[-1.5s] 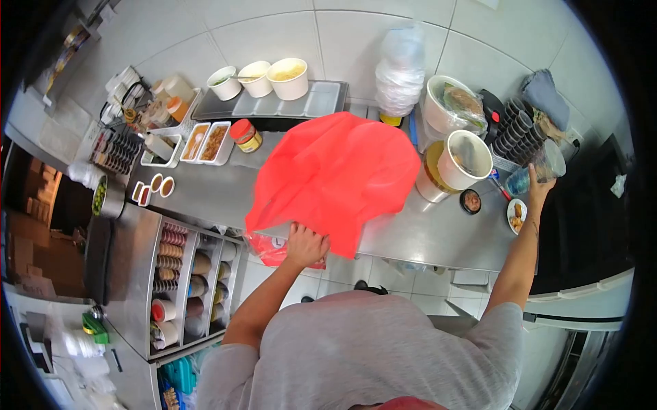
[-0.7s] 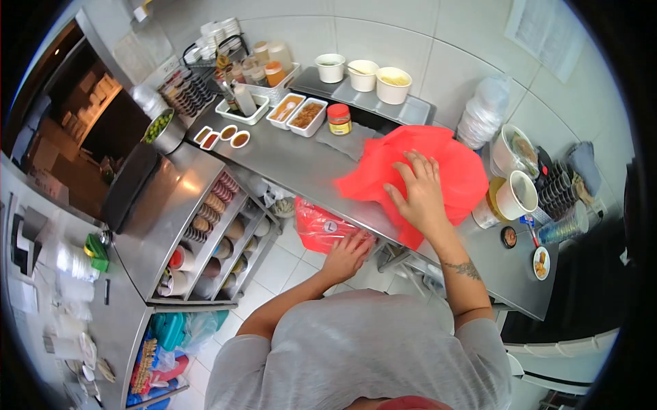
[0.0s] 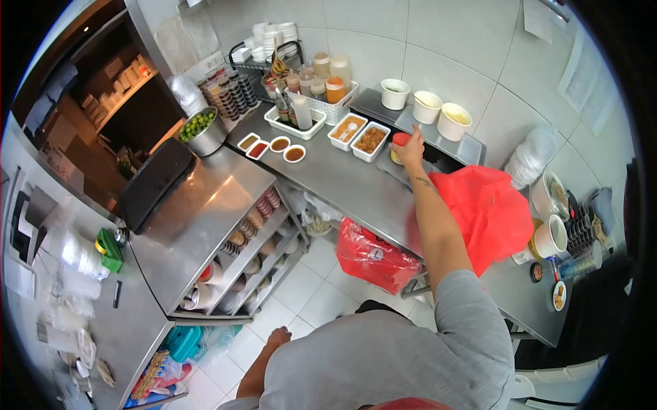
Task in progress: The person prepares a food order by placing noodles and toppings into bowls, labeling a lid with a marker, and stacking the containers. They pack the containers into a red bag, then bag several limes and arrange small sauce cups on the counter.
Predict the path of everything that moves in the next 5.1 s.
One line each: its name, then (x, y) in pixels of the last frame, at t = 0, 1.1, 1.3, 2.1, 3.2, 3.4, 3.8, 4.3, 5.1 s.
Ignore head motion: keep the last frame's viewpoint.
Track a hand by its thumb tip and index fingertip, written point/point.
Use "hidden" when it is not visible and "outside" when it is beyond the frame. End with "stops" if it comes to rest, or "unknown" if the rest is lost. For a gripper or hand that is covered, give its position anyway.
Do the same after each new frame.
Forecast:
red carrier bag: (485, 215) (485, 215) (485, 215) (485, 215) (472, 229) (481, 220) (491, 206) (505, 212) (506, 203)
jar with red lid: (399, 147) (413, 166) (412, 165) (412, 163) stops
paper order slip: hidden hidden hidden hidden (513, 150) (483, 245) (511, 170) (535, 187) (508, 208)
left hand: (291, 332)/(287, 332) (403, 153)/(398, 158) (399, 154)/(395, 152) outside (498, 144)/(504, 138) (477, 225)/(487, 226) (499, 162)/(506, 156) (517, 173)/(527, 178) (491, 164)/(489, 160)
right hand: (391, 146)/(415, 125) (402, 173)/(425, 162) (401, 171)/(425, 159) (410, 175)/(426, 159) (485, 242)/(505, 231) (496, 252)/(512, 250) (569, 190)/(584, 175) (593, 186)/(601, 170) (530, 169)/(534, 164)

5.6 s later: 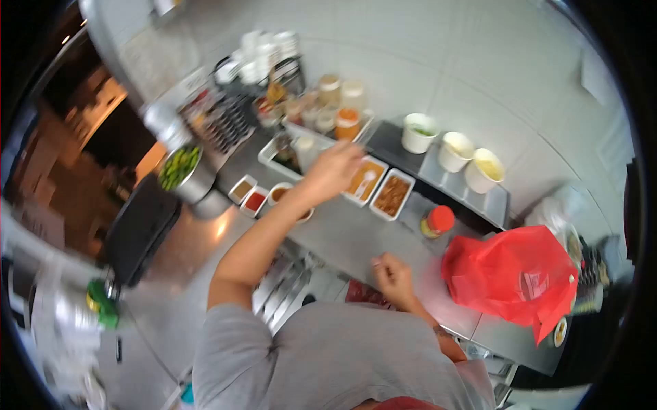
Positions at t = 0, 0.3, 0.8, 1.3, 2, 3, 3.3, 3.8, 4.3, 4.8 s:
small clear plastic bag: hidden hidden hidden hidden hidden (163, 121) (152, 113) (267, 178) (340, 257) (322, 264)
left hand: (361, 161)/(358, 157) (262, 116)/(261, 117) (242, 102)/(242, 108) (193, 87)/(192, 88) (219, 98)/(220, 93) (155, 113)/(154, 104) (131, 89)/(130, 87) (224, 127)/(227, 119) (325, 250)/(326, 219) (291, 262)/(295, 249)
right hand: (374, 262)/(380, 268) (337, 247)/(342, 242) (339, 249)/(344, 241) (343, 243)/(346, 240) (342, 241)/(346, 238) (283, 228)/(281, 225) (295, 232)/(294, 229) (277, 218)/(306, 170) (348, 262)/(345, 251) (340, 254)/(340, 241)

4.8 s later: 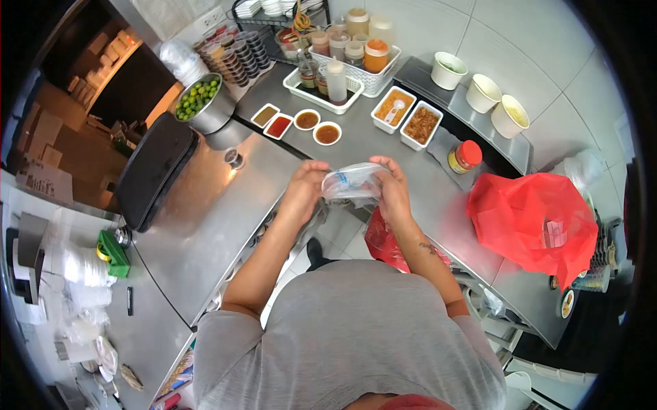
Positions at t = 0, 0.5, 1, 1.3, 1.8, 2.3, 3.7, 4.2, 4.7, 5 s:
small lidded cup of dark sauce: (233, 158) (233, 158) (232, 159) (254, 172) stops
small clear plastic bag: (354, 182) (288, 196) (257, 181) (262, 178) (252, 168) stops
left hand: (322, 179)/(326, 166) (293, 214)/(291, 206) (223, 154)/(222, 159) (239, 171)/(242, 166) (231, 150)/(236, 147) (207, 81)/(198, 83) (214, 93)/(207, 87) (193, 72)/(199, 75) (169, 73)/(189, 75) (181, 83)/(196, 77)
right hand: (374, 172)/(374, 159) (287, 195)/(283, 192) (270, 173)/(268, 168) (266, 166)/(264, 168) (262, 156)/(261, 156) stops

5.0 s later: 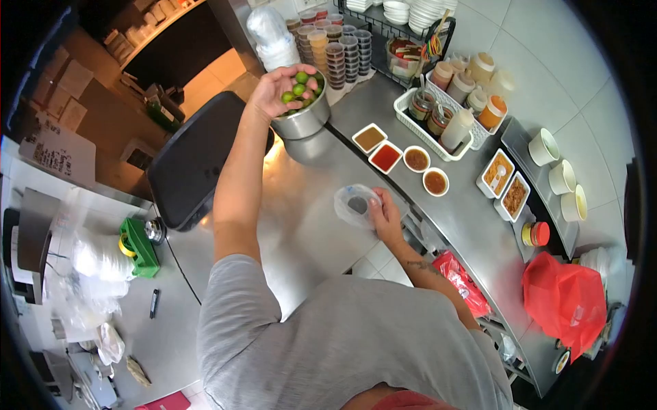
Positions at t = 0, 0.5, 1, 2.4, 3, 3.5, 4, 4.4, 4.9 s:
small clear plastic bag: (356, 206) (355, 206) (348, 212) (348, 215) (338, 208) (338, 204) (351, 196) (354, 187) (360, 188)
handful of small green limes: (297, 89) (350, 182) (341, 195) (345, 211) (344, 211) (347, 213) (358, 215) hidden hidden
left hand: (293, 72)/(314, 69) (341, 205)/(366, 179) (339, 196)/(350, 176) (332, 214)/(348, 192) (322, 207)/(316, 192) (326, 197)/(325, 180) (376, 172)/(377, 163) (351, 222)/(360, 209) (358, 222)/(350, 176)
right hand: (372, 200)/(370, 195) (376, 217)/(375, 186) (351, 230)/(356, 192) (346, 226)/(348, 193) (342, 226)/(345, 194) (342, 226)/(342, 204) (345, 222)/(343, 205) (344, 219)/(343, 198) (344, 222)/(341, 195)

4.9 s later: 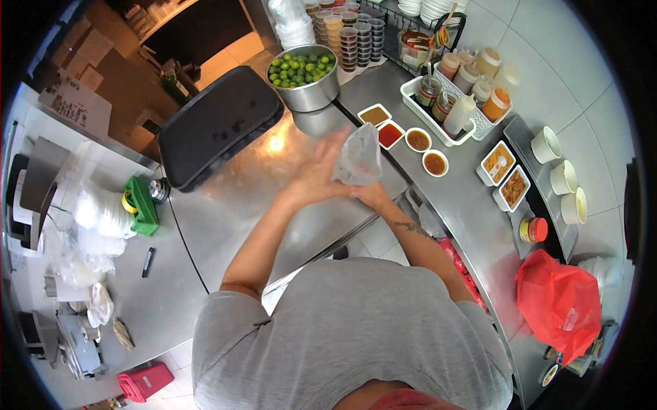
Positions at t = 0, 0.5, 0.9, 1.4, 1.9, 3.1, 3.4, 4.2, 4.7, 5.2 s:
small clear plastic bag: (359, 157) (369, 162) (368, 168) (366, 175) (365, 182) (341, 197) (342, 193) stops
left hand: (354, 183)/(349, 137) (407, 216)/(417, 206) (360, 190)/(352, 185) (370, 201)/(365, 188) (364, 225)/(364, 228) (335, 186)/(338, 185) (335, 184)/(337, 181) (341, 193)/(344, 174) (338, 192)/(338, 187) (337, 191)/(334, 188)
right hand: (342, 187)/(341, 162) (352, 182)/(346, 165) (349, 178)/(356, 169) (372, 185)/(361, 193) (366, 193)/(362, 194) (346, 194)/(345, 186) (347, 191)/(345, 182) (344, 190)/(345, 189) (343, 185)/(344, 187) (342, 180)/(344, 181)

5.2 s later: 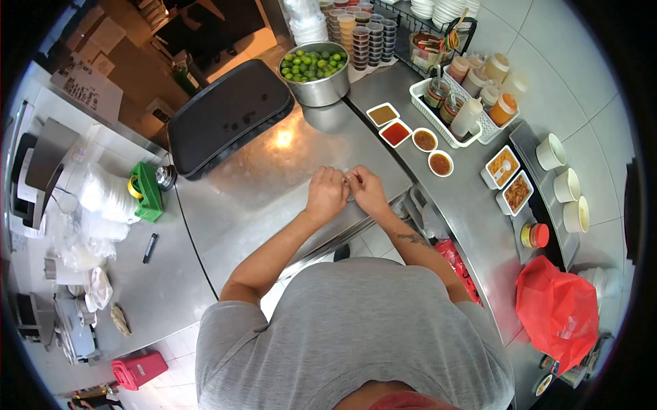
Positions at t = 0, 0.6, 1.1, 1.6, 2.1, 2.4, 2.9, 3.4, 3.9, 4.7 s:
small clear plastic bag: (348, 184) (342, 182) (338, 181) (338, 175) (350, 167) (351, 167) (352, 163) (351, 164) (352, 166) (472, 216)
handful of small green limes: hidden hidden hidden hidden (349, 167) (349, 164) (350, 163) (349, 164) (350, 166) (471, 215)
left hand: (342, 184)/(340, 181) (336, 184)/(335, 176) (336, 182)/(334, 177) (337, 179)/(335, 172) (335, 122)/(338, 115) (292, 62)/(285, 48) (319, 60)/(326, 51) (310, 61)/(307, 43) (300, 57)/(303, 52) (300, 168)/(297, 166)
right hand: (348, 174)/(350, 176) (336, 185)/(335, 170) (334, 184)/(336, 175) (335, 178)/(337, 169) (342, 177)/(356, 151) (340, 183)/(357, 144) (344, 180)/(358, 144) (346, 179)/(357, 144) (347, 178)/(356, 153) (460, 219)/(482, 208)

